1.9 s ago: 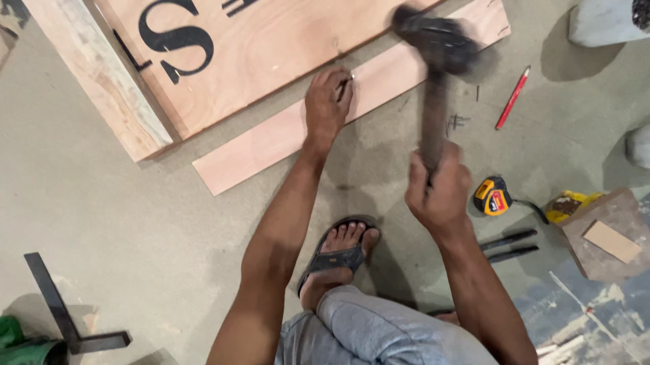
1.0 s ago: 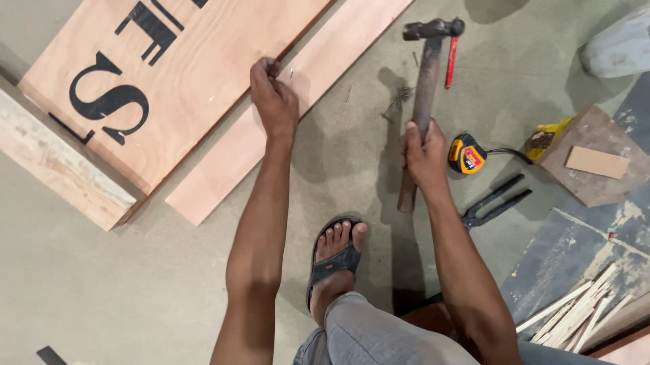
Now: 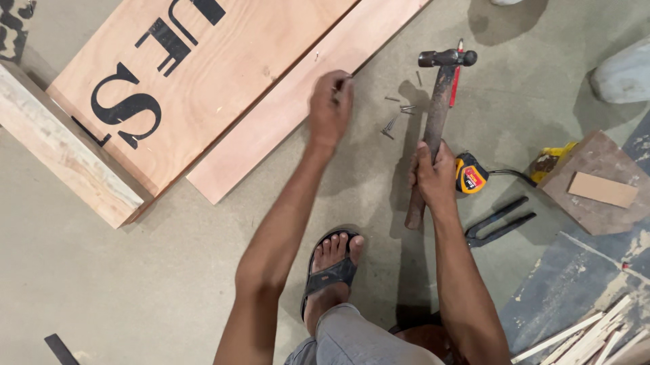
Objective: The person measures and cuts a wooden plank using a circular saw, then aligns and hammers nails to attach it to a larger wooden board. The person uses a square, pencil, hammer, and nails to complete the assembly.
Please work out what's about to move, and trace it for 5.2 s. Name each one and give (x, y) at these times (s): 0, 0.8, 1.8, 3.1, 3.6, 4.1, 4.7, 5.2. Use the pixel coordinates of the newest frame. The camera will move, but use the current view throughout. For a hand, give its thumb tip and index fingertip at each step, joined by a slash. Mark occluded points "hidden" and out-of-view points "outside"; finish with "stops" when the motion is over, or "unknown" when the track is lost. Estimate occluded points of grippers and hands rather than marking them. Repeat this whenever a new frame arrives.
ball-peen hammer: (436, 120) (391, 109) (392, 96) (447, 127) (327, 144) (291, 151) (256, 164) (276, 164)
narrow wooden plank: (313, 83) (313, 83) (313, 83) (313, 83) (265, 89) (259, 86) stops
small steel nail: (345, 79) (332, 74) (333, 75) (369, 48) stops
small steel nail: hidden hidden hidden hidden (197, 163) (191, 155) (194, 153) (214, 155)
left hand: (351, 81)/(348, 74) (334, 78)/(330, 71) (336, 81)/(332, 76) (384, 124)/(387, 116) (216, 154)/(212, 151) (216, 148)/(210, 146) (226, 148)/(214, 145) (230, 151)/(220, 146)
right hand: (420, 141)/(420, 154) (389, 140)/(397, 136) (394, 129)/(405, 125) (431, 148)/(433, 160) (323, 167)/(329, 172) (295, 178)/(305, 181) (270, 185)/(279, 175) (286, 182)/(295, 173)

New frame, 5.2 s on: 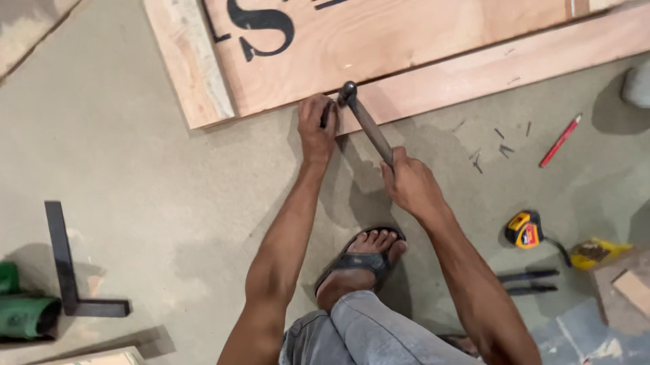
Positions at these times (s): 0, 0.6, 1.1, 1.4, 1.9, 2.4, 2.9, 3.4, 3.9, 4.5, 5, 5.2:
ball-peen hammer: (376, 137) (500, 150) (528, 160) (490, 149) (454, 133) (459, 134) (464, 128) (457, 138) (497, 130) (517, 147) (489, 140) (483, 134)
narrow wooden plank: (500, 69) (564, 73) (624, 47) (624, 47) (624, 47) (624, 47) (624, 47) (624, 47) (518, 89) (510, 71) stops
small steel nail: (333, 102) (430, 67) stops
small steel nail: hidden hidden hidden (449, 102) (414, 86) (416, 88) (415, 92) (415, 93) (373, 109) (322, 128) stops
small steel nail: hidden hidden hidden hidden hidden hidden hidden hidden hidden hidden (416, 109) (416, 87)
left hand: (325, 104)/(322, 95) (396, 72)/(396, 66) (486, 122)/(495, 111) (446, 110)/(451, 102) (414, 91)/(415, 86) (416, 92)/(417, 85) (417, 94)/(417, 86) (417, 96)/(418, 89) (363, 122)/(364, 113) (448, 119)/(453, 113) (419, 111)/(415, 106) (408, 92)/(406, 85)
right hand: (379, 157)/(389, 153) (481, 166)/(478, 175) (508, 171)/(500, 181) (474, 161)/(469, 172) (442, 150)/(445, 155) (448, 155)/(451, 158) (454, 163)/(465, 159) (447, 173)/(457, 172) (482, 153)/(487, 155) (498, 164)/(496, 172) (474, 156)/(474, 162) (468, 152)/(467, 158)

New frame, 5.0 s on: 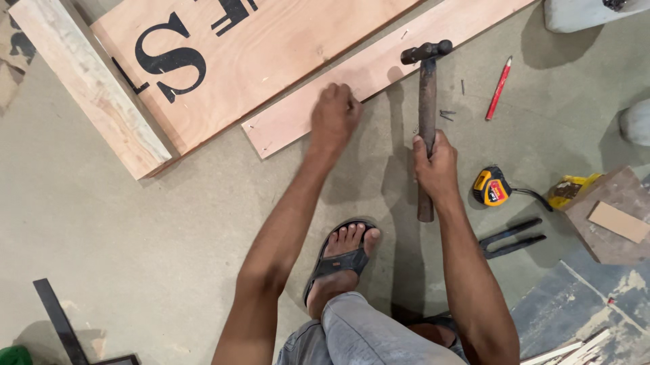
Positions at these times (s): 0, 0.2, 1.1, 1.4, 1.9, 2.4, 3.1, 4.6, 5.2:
ball-peen hammer: (427, 117) (419, 112) (390, 111) (381, 99) (377, 97) (368, 104) (394, 116) (482, 129) (465, 139)
small steel nail: (352, 103) (346, 83) (323, 74) (324, 76) (326, 75) (317, 80) (324, 88) hidden hidden
left hand: (356, 105)/(351, 101) (340, 90)/(336, 84) (323, 75)/(321, 70) (327, 78)/(322, 70) (325, 81)/(321, 72) (312, 81)/(301, 61) (336, 84)/(329, 70) (424, 114)/(432, 106) (420, 133)/(425, 126)
right hand: (416, 136)/(419, 142) (409, 134)/(412, 140) (385, 135)/(391, 140) (381, 132)/(392, 126) (382, 134)/(394, 126) (371, 141)/(380, 130) (389, 144)/(398, 144) (462, 148)/(461, 157) (448, 154)/(448, 166)

